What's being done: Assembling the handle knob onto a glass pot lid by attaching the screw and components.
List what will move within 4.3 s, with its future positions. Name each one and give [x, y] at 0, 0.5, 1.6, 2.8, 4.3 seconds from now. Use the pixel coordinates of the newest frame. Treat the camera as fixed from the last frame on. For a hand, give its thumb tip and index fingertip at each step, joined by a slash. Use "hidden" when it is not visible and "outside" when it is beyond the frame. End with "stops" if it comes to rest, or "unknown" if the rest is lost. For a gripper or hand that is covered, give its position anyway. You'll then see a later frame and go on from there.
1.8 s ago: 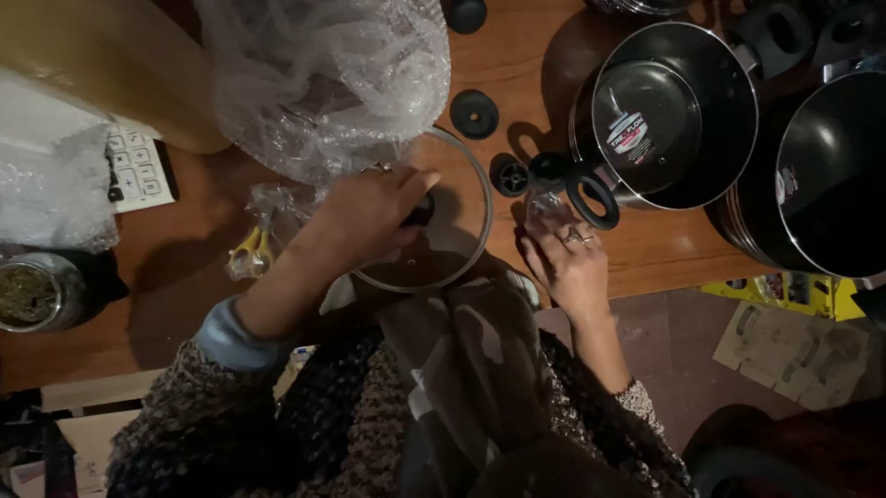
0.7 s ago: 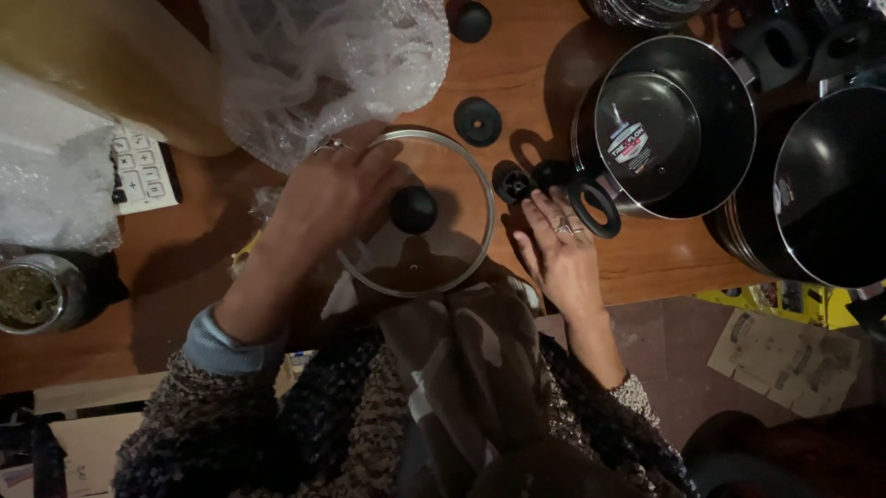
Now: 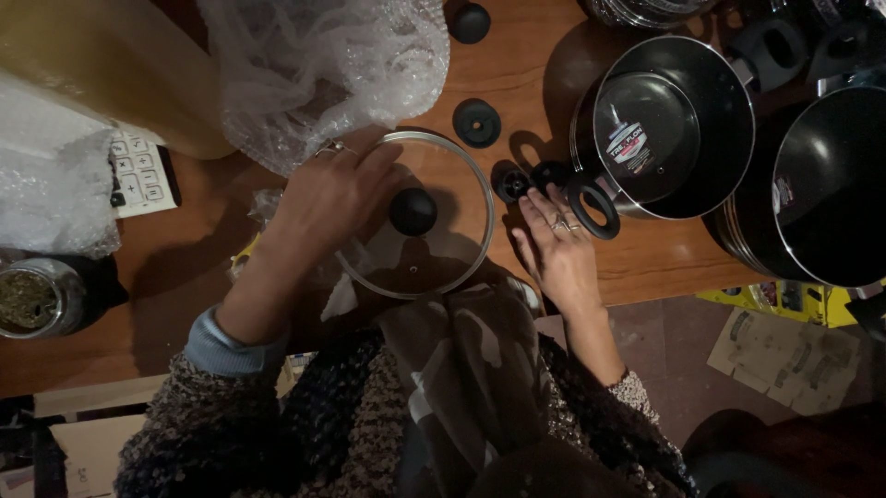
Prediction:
bubble wrap bag: [327, 75] [363, 71] outside outside outside
left hand: [399, 179]/[391, 148] [296, 51]/[295, 23] outside outside [374, 24]/[358, 1]
right hand: [517, 227]/[527, 199] [469, 225]/[460, 190] outside outside [365, 9]/[350, 2]

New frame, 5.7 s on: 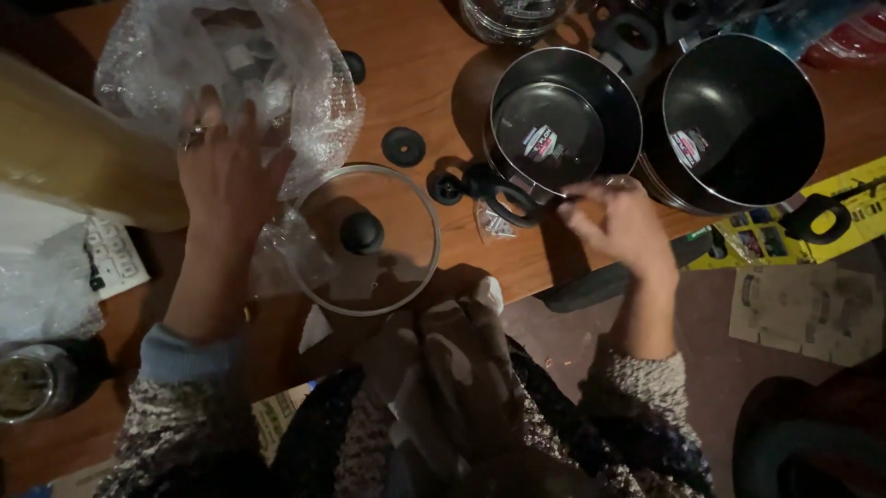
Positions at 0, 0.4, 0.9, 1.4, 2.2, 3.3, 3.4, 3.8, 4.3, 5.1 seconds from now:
bubble wrap bag: [233, 97] [212, 95] [193, 89] [186, 94] [188, 77] [145, 80] stops
small glass lid: hidden hidden [552, 134] [550, 128] [467, 50] [381, 46] [379, 38] [367, 30] [369, 55] [369, 55]
black lid knob: [352, 66] [352, 66] [352, 66] [352, 66] [352, 66] [273, 30] [274, 31] [265, 34] [260, 28] [284, 23]
black knob base disc: [403, 147] [403, 147] [403, 147] [403, 147] [403, 147] [403, 147] [403, 147] [403, 147] [381, 133] [369, 38]
left hand: [281, 151]/[239, 101] [287, 183]/[255, 132] [303, 163]/[286, 115] [316, 137]/[302, 139] [310, 129]/[284, 128] [319, 63]/[293, 41] [324, 63]/[298, 39] [325, 70]/[305, 45] [322, 51]/[307, 36] [332, 39]/[316, 22]
right hand: [563, 213]/[569, 193] [545, 124]/[541, 91] [555, 109]/[545, 98] [584, 95]/[589, 73] [535, 54]/[538, 22] [423, 84]/[396, 75] [416, 74]/[384, 62] [412, 75]/[386, 64] [392, 145]/[380, 131] [385, 59]/[361, 8]

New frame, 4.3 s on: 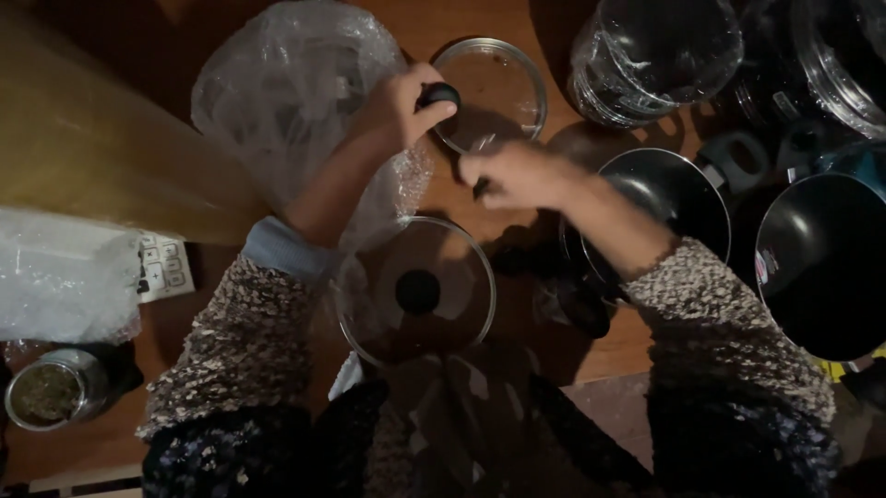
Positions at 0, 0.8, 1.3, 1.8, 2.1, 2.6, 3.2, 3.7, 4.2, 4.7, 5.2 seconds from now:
black lid knob: [439, 98] [447, 90] [480, 94] [500, 101] [502, 109] [316, 182] stops
black knob base disc: [480, 187] [493, 101] [496, 104] [322, 169] stops
small black two-handled pot: [653, 219] [653, 219] [653, 219] [653, 219] [653, 219] [653, 219] [653, 219] [653, 219] [446, 252] [400, 249] [385, 253]
large black two-handled pot: [825, 266] [825, 266] [825, 266] [825, 266] [825, 266] [825, 266] [825, 266] [825, 266] [645, 294] [640, 351] [647, 343]
left hand: [452, 106]/[441, 90] [465, 99]/[454, 81] [489, 95]/[484, 72] [506, 98]/[500, 72] [504, 127]/[484, 65] [521, 222]/[500, 119] [392, 269]/[354, 184] [428, 322]/[397, 262] [359, 311]/[353, 293] [310, 319]/[333, 309] [278, 344]/[297, 332]
right hand: [490, 201]/[483, 186] [506, 124]/[498, 77] [511, 120]/[509, 64] [561, 220]/[569, 159] [617, 298]/[644, 256] [761, 439]/[799, 419] outside [825, 377]/[847, 343] [719, 418]/[736, 358] [783, 453]/[760, 402] [793, 447]/[766, 392]

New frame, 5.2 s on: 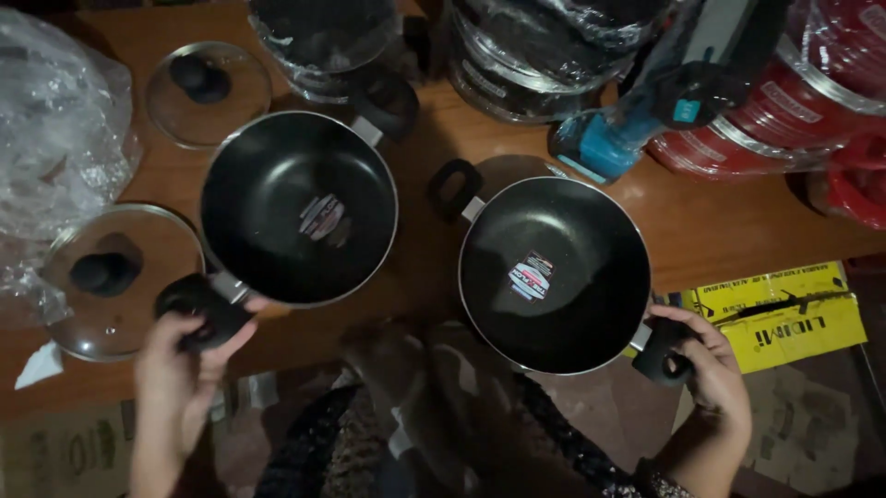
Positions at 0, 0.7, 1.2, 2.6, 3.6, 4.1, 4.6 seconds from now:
small black two-handled pot: [299, 209] [478, 220] [476, 236] [489, 247] [547, 227] stops
large black two-handled pot: [555, 274] [463, 225] [535, 221] stops
wrapped grill pan with utensils: [561, 28] [561, 28] [561, 28] [561, 28] [561, 28] outside outside
teal and black mini chainsaw: [664, 100] [664, 100] [664, 100] [706, 123] [852, 122] stops
left hand: [189, 316]/[212, 306] [347, 258]/[366, 236] [361, 252]/[376, 246] [373, 277]/[378, 235] [404, 55]/[418, 51] outside outside
right hand: [683, 350]/[659, 308] [618, 269]/[603, 229] [670, 232]/[669, 209] [640, 162]/[653, 152] [712, 125]/[755, 95] [643, 71]/[642, 81] [641, 92]/[651, 65]

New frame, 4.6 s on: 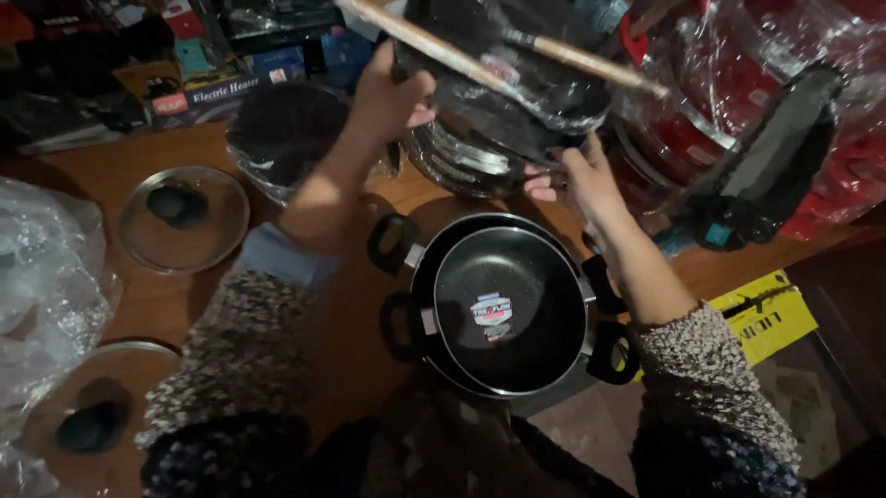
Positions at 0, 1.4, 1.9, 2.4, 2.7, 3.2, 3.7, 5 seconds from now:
wrapped grill pan with utensils: [498, 69] [507, 331] stops
plastic-wrapped glass lid: hidden [480, 85] [483, 95] [476, 95] [484, 78] [534, 30] [485, 51] [243, 145]
left hand: [427, 84]/[413, 51] [300, 347]/[281, 338] [396, 265]/[376, 209] [435, 195]/[439, 181] [430, 177]/[430, 164] [434, 182]/[452, 145] [441, 193]/[452, 144] [137, 136]/[155, 136]
right hand: [566, 148]/[570, 120] [620, 271]/[634, 235] [482, 186]/[475, 122] [480, 186]/[473, 140] [514, 134]/[522, 111] [574, 33]/[571, 41] [529, 78]/[550, 62] [568, 113]/[522, 58]

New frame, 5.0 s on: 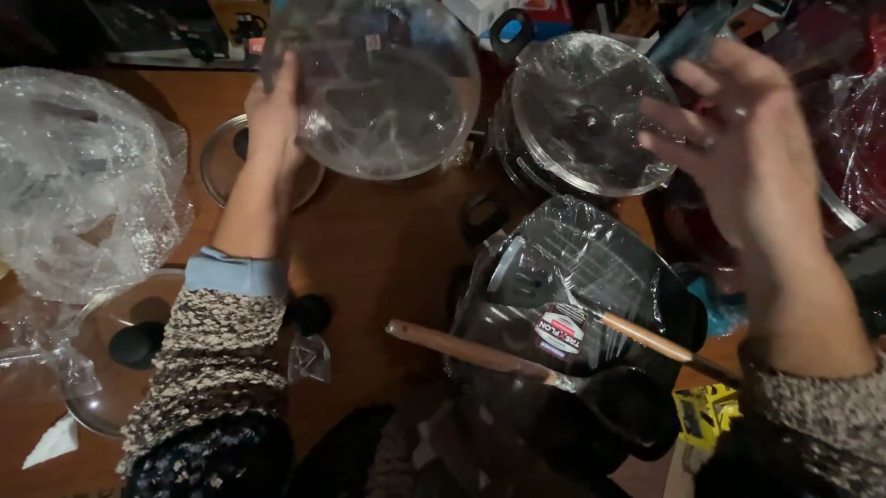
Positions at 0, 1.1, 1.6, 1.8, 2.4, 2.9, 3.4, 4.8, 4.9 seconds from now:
large black two-handled pot: hidden hidden hidden hidden hidden [613, 139] [606, 130] [646, 158] [646, 158]
wrapped grill pan with utensils: [574, 325] [574, 325] [567, 324] [571, 325] [688, 186] [682, 39] [679, 44] [727, 121] [727, 121]
plastic-wrapped glass lid: [374, 86] [410, 109] stops
left hand: [287, 53]/[296, 59] [419, 337]/[410, 275] [444, 358]/[480, 310] [451, 358]/[487, 311] [492, 205]/[542, 171] outside/[589, 7] outside [233, 332]/[284, 295] [235, 364]/[260, 341]
right hand: [778, 97]/[714, 48] [666, 433]/[646, 410] [641, 415]/[625, 399] [638, 418]/[628, 397] [791, 314]/[737, 299] [782, 126]/[735, 122] [772, 120]/[722, 112] [630, 296]/[629, 259] [575, 311]/[589, 270]

